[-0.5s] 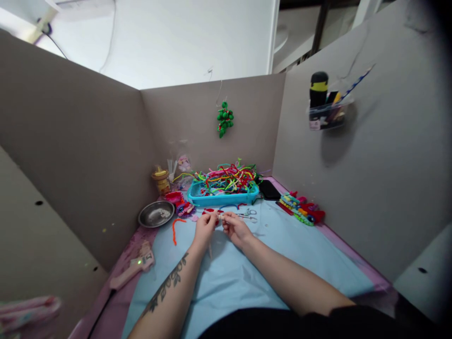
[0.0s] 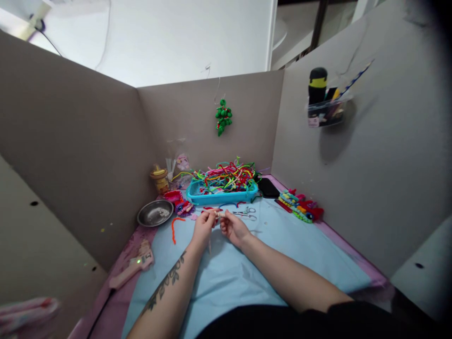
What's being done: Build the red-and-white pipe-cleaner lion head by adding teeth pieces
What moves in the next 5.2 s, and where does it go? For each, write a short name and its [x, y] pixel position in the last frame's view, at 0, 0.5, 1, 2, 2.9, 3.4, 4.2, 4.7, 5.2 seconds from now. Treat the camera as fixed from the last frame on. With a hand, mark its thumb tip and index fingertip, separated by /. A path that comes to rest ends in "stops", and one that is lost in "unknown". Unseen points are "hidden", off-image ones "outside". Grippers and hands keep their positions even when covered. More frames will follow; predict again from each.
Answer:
left hand: [217, 212]/[219, 213] [216, 212]/[217, 217] [215, 210]/[216, 217] [213, 209]/[214, 218] [214, 211]/[216, 214] [214, 211]/[215, 216] [212, 211]/[213, 220] [213, 211]/[213, 213] [212, 211]/[215, 218]

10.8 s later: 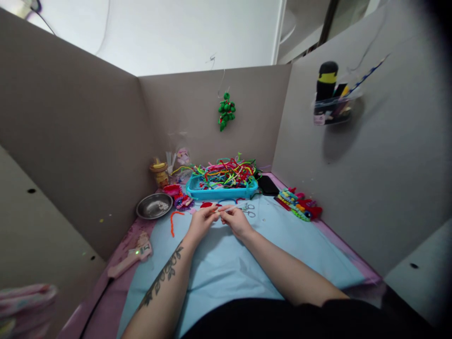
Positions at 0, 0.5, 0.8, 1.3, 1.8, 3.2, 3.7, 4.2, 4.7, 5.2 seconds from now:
pale pinkish-white pipe cleaner piece: [219, 212] [220, 212] [220, 211] [222, 221] [218, 212] [219, 210] [220, 213] [219, 214] [221, 207] [220, 208]
left hand: [218, 215]/[218, 207] [217, 214]/[217, 204] [218, 216]/[218, 211] [223, 223]/[225, 231] [216, 214]/[216, 218] [216, 214]/[217, 211] [220, 214]/[216, 225] [218, 215]/[216, 222] [214, 212]/[215, 210] [213, 213]/[216, 212]
right hand: [219, 213]/[220, 212] [221, 211]/[221, 210] [222, 209]/[223, 209] [222, 218]/[222, 218] [221, 207]/[220, 215] [222, 208]/[221, 210] [220, 213]/[220, 214] [220, 215]/[219, 215] [229, 202]/[228, 205] [228, 202]/[229, 207]

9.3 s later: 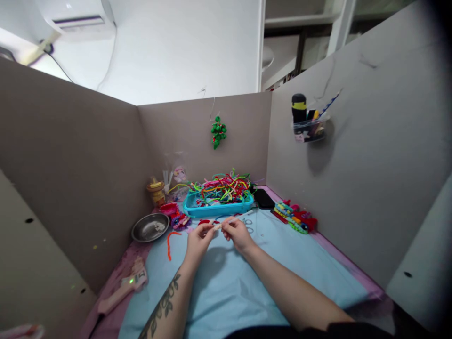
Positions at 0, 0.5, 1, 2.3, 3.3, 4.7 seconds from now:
left hand: [215, 230]/[215, 228] [216, 231]/[215, 230] [214, 230]/[214, 229] [212, 227]/[210, 231] [215, 232]/[217, 233] [206, 228]/[208, 227]
right hand: [223, 223]/[224, 226] [223, 224]/[224, 228] [221, 225]/[222, 225] [223, 223]/[224, 224] [225, 221]/[225, 223] [241, 209]/[241, 212]

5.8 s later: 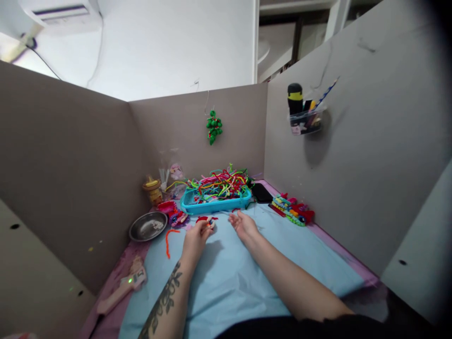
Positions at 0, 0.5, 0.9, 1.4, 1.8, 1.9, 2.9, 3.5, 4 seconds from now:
left hand: [210, 230]/[210, 225] [214, 233]/[213, 226] [215, 233]/[218, 230] [215, 233]/[216, 229] [215, 233]/[217, 232] [214, 234]/[216, 227] [211, 227]/[210, 226] stops
right hand: [237, 206]/[238, 212] [216, 230]/[215, 233] [223, 226]/[222, 230] [216, 230]/[215, 233] [222, 223]/[220, 228] [224, 225]/[225, 229] [215, 225]/[216, 223] [216, 226]/[218, 224] [213, 228]/[214, 227]

